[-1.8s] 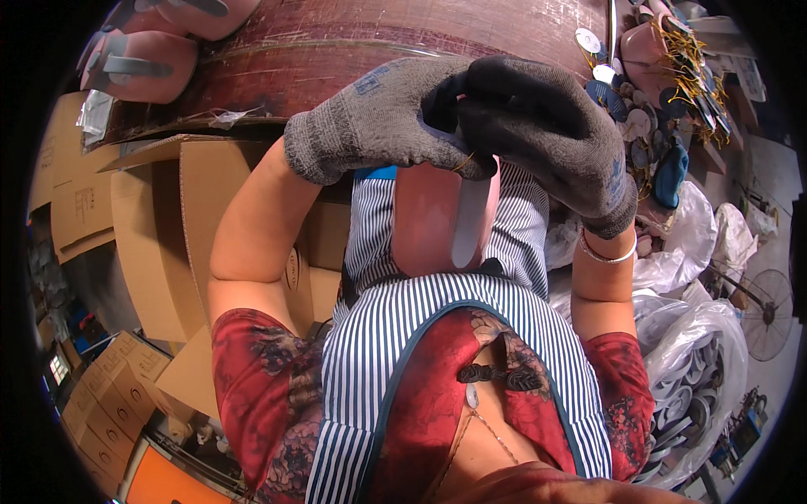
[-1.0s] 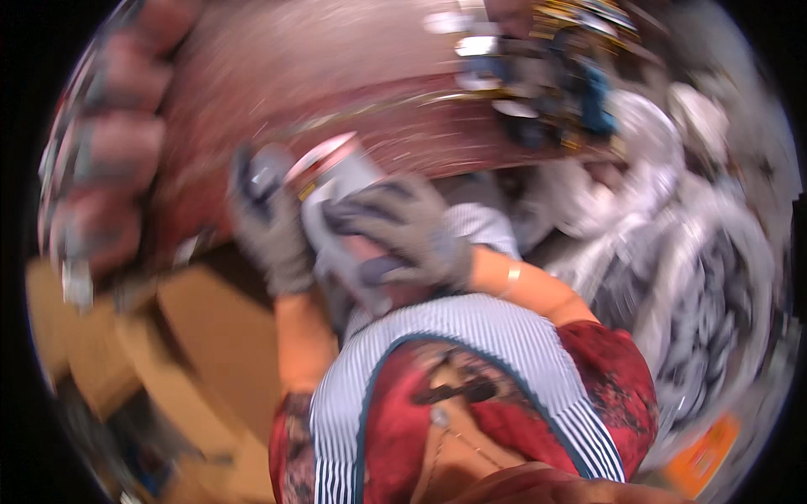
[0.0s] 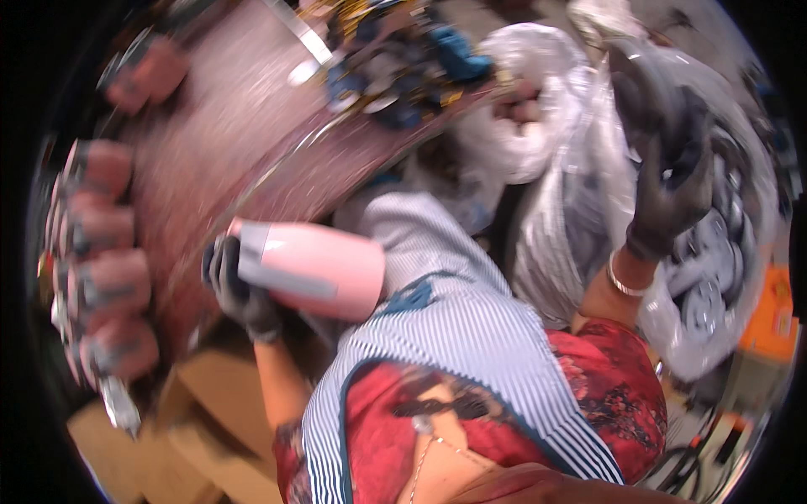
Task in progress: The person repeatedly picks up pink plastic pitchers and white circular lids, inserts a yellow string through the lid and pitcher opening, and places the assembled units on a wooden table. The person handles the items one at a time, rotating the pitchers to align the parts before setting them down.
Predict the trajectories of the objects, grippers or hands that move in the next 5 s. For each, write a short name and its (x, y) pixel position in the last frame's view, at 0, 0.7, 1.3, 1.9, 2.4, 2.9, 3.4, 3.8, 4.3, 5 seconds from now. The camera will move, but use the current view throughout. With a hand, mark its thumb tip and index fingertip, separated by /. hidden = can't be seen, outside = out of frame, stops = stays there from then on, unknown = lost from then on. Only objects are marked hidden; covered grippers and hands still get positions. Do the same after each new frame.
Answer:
pink pitcher with grey handle: (306, 267) (324, 272) (332, 263) (333, 262) (308, 264) (144, 331) (131, 370) (132, 366) (126, 370) (126, 370)
round tag with yellow string: hidden (273, 308) (285, 330) (263, 322) hidden hidden hidden hidden hidden hidden
grey round pitcher base: (637, 88) (421, 205) (388, 212) (402, 204) hidden hidden hidden hidden hidden hidden
pink pitcher with grey handle: (107, 283) (107, 283) (107, 283) (107, 283) (107, 283) (107, 283) (107, 283) (107, 283) (109, 292) (94, 242)
left hand: (252, 264)/(230, 240) (257, 289)/(248, 278) (248, 309)/(260, 292) (224, 287)/(247, 275) (280, 329)/(282, 308) (120, 331)/(107, 307) (108, 377)/(99, 368) (125, 355)/(99, 335) (147, 252)/(128, 261) (135, 86)/(123, 74)
right hand: (635, 140)/(668, 116) (415, 216)/(412, 185) (419, 259)/(380, 189) (439, 291)/(378, 214) (387, 162)/(350, 194) (377, 172)/(352, 191) (361, 181)/(342, 196) (365, 191)/(346, 204) (368, 180)/(351, 191) (351, 172)/(340, 173)

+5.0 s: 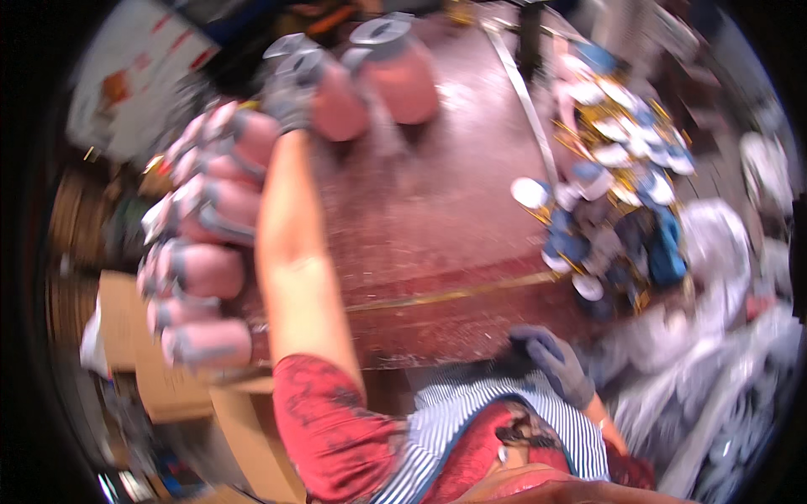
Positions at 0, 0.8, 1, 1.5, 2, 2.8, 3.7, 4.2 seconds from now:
pink pitcher with grey handle: (328, 96) (423, 305) (385, 298) (407, 300) (462, 380) (415, 367) (447, 394) (504, 380)
pink and white pitcher lid: hidden hidden (683, 294) (680, 314) (518, 399) hidden hidden hidden
left hand: (311, 84)/(297, 62) (330, 333)/(287, 303) (310, 298)/(305, 267) (362, 315)/(370, 290) (406, 460)/(396, 416) (344, 392)/(356, 379) (412, 383)/(390, 374) (488, 409)/(481, 380)
right hand: (530, 349)/(517, 334) (663, 297)/(669, 293) (649, 295)/(656, 290) (678, 342)/(683, 331) outside/(488, 462) (602, 357)/(603, 350) (568, 312)/(575, 308) (637, 384)/(644, 360)

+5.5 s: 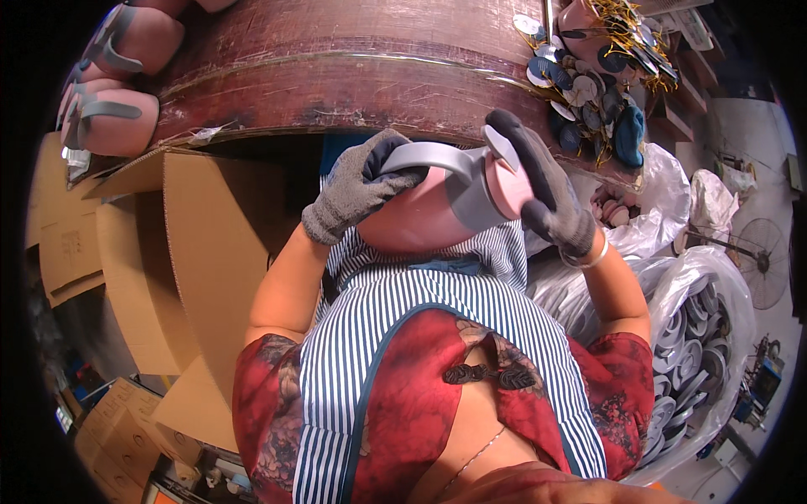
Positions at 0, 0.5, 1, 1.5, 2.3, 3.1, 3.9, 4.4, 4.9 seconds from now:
pink pitcher with grey handle: (435, 202) (445, 191) (439, 202) (437, 173) (424, 167) (430, 161) (430, 142) (428, 170) (397, 176)
pink and white pitcher lid: (508, 174) (532, 173) (508, 156) (470, 90) (431, 80) (448, 85) (428, 79) (454, 83) (377, 79)
round tag with yellow string: hidden hidden hidden (548, 59) (505, 138) (506, 146) (309, 83) hidden hidden
left hand: (415, 184)/(416, 151) (442, 190)/(441, 155) (404, 155)/(419, 141) (407, 150)/(413, 132) (394, 149)/(409, 130) (359, 132)/(392, 122) (310, 63)/(335, 53) (390, 127)/(413, 92) (366, 111)/(384, 70)
right hand: (522, 219)/(502, 124) (524, 206)/(515, 125) (526, 280)/(494, 211) (534, 70)/(544, 47) (509, 141)/(499, 127) (507, 148)/(500, 124) (366, 199)/(364, 116) (602, 172)/(644, 143) (707, 268)/(717, 276)

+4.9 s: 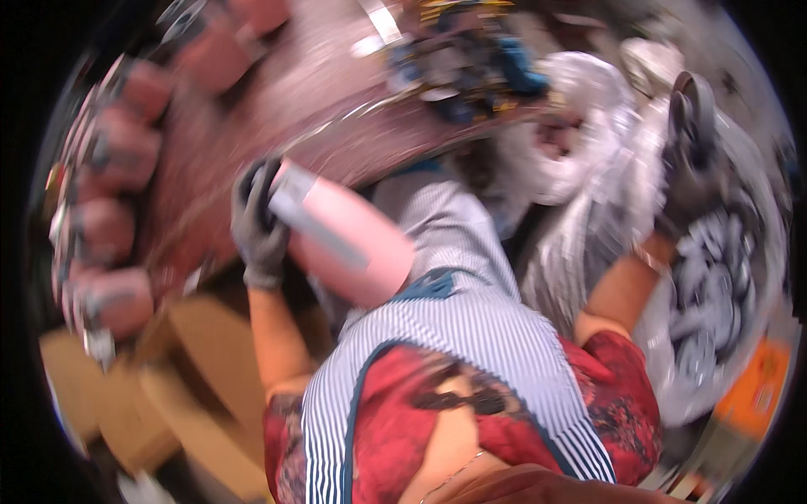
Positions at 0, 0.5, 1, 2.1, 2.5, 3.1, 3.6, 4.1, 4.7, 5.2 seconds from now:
pink pitcher with grey handle: (340, 236) (339, 251) (356, 244) (119, 227) (118, 218) stops
pink and white pitcher lid: (275, 179) hidden hidden (68, 222) (77, 216) hidden hidden hidden hidden hidden
grey round pitcher base: (691, 113) (441, 201) (431, 208) hidden hidden hidden hidden hidden hidden hidden
pink pitcher with grey handle: (208, 50) (208, 50) (208, 50) (208, 50) (208, 50) (267, 55) (262, 97) (354, 187) (347, 210) (338, 177)
pink and white pitcher lid: hidden hidden hidden hidden hidden hidden (574, 132) (406, 127) (374, 155) (404, 110)
left hand: (288, 202)/(282, 166) (262, 249)/(256, 244) (244, 254)/(258, 251) (106, 219)/(104, 207) (168, 51)/(160, 43) (211, 90)/(211, 82) (228, 125)/(225, 124) (333, 204)/(306, 207) (329, 216)/(303, 210) (338, 150)/(314, 141)
right hand: (666, 131)/(683, 131) (434, 226)/(439, 176) (448, 295)/(414, 179) (398, 150)/(373, 170) (405, 138)/(381, 153) (571, 156)/(573, 154) (576, 143)/(588, 136) (451, 195)/(389, 91) (386, 189)/(349, 118) (353, 108)/(322, 86)

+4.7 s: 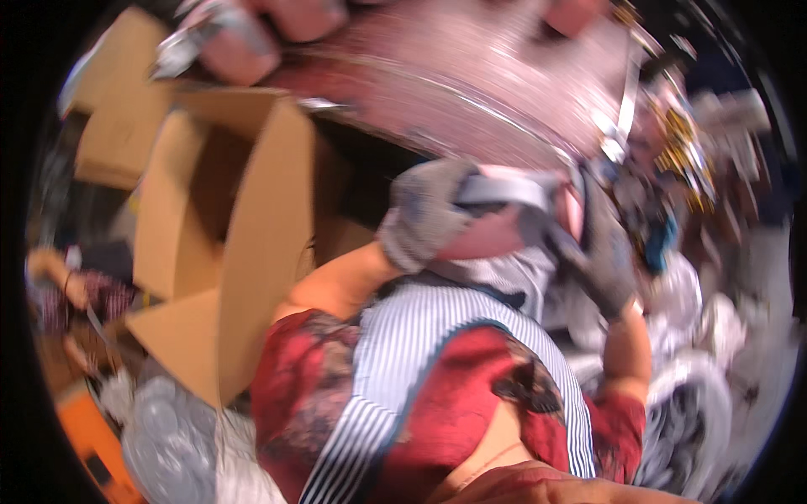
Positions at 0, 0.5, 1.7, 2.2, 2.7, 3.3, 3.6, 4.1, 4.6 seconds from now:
pink pitcher with grey handle: (507, 212) (515, 181) (515, 244) (504, 212) (504, 198) (496, 206) (493, 208) (486, 206) (495, 193)
pink and white pitcher lid: (570, 208) (610, 194) (555, 198) (517, 139) (507, 132) (507, 133) (506, 134) (504, 138) (515, 127)
round tag with yellow string: (608, 127) (608, 127) (608, 127) (608, 129) (539, 197) (540, 202) (577, 204) (515, 205) (538, 188)
left hand: (495, 202)/(481, 174) (553, 174)/(548, 148) (518, 224)/(503, 195) (496, 210)/(497, 200) (485, 207)/(486, 198) (486, 203)/(491, 185) (482, 205)/(494, 184) (472, 205)/(478, 173) (451, 126)/(474, 134)
right hand: (553, 237)/(581, 167) (591, 165)/(585, 123) (556, 202)/(556, 164) (590, 126)/(608, 126) (550, 207)/(561, 175) (540, 213)/(545, 188) (582, 199)/(581, 194) (519, 207)/(525, 191) (548, 186)/(549, 170)

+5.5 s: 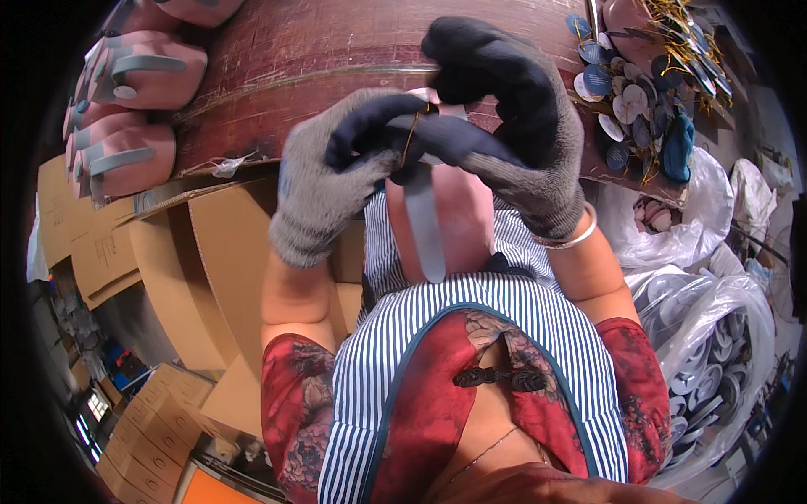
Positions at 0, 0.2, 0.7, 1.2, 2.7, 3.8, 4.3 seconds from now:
pink pitcher with grey handle: (439, 202) (433, 202) (451, 211) (457, 212) (477, 225) (202, 35) (182, 22)
pink and white pitcher lid: (429, 97) (402, 106) (414, 107) (435, 106) hidden (137, 24) hidden
round tag with yellow string: (422, 130) (358, 168) hidden hidden (398, 234) hidden hidden
grey round pitcher base: hidden hidden hidden (693, 356) (584, 255) hidden hidden
left hand: (409, 161)/(414, 107) (324, 151)/(352, 123) (407, 177)/(409, 127) (440, 133)/(462, 97) (349, 170)/(353, 158) (202, 12)/outside unknown
right hand: (435, 154)/(434, 56) (414, 225)/(403, 111) (437, 149)/(436, 118) (699, 338)/(715, 348) (554, 311)/(594, 220) (541, 163)/(502, 155) (539, 160)/(507, 153)

